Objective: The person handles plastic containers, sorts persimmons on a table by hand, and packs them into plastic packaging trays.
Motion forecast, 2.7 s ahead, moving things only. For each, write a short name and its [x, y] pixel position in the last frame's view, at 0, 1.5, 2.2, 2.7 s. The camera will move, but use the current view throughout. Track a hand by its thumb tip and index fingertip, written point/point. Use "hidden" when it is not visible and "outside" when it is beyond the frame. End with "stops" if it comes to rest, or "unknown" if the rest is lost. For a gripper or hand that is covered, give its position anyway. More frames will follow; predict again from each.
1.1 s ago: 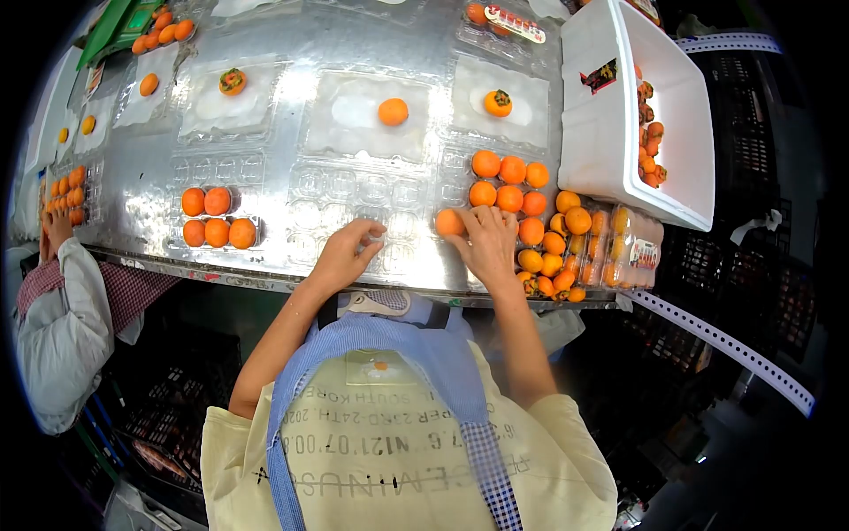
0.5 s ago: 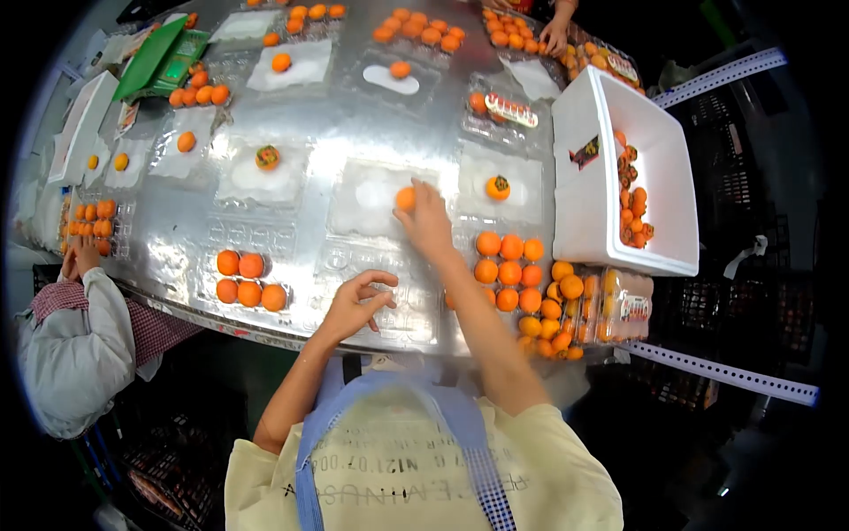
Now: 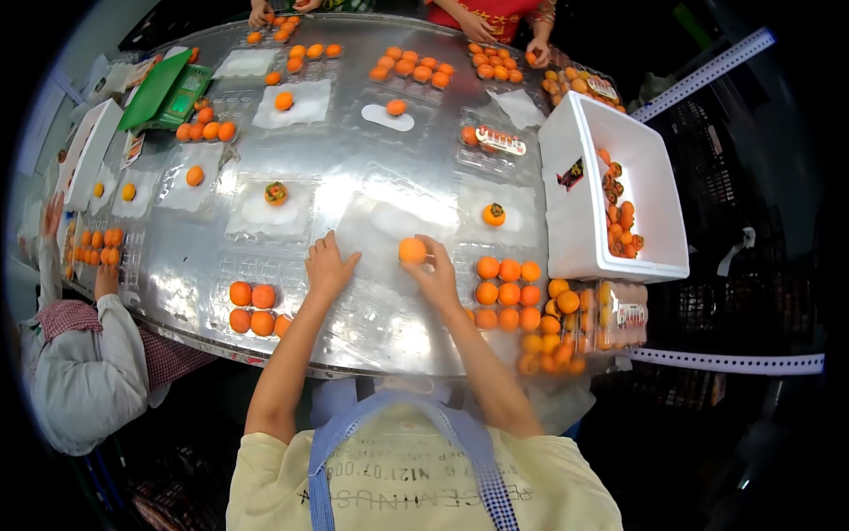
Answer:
orange persimmon: [413, 251] [558, 335] hidden hidden
clear plastic clamshell container with white liner: [381, 272] [373, 325] [462, 348] [445, 434]
left hand: [354, 255]/[329, 234] [342, 318]/[329, 301] [409, 306]/[407, 298] [446, 416]/[463, 410]
right hand: [403, 265]/[418, 238] [549, 347]/[565, 311] [550, 340]/[517, 320] [482, 461]/[487, 437]

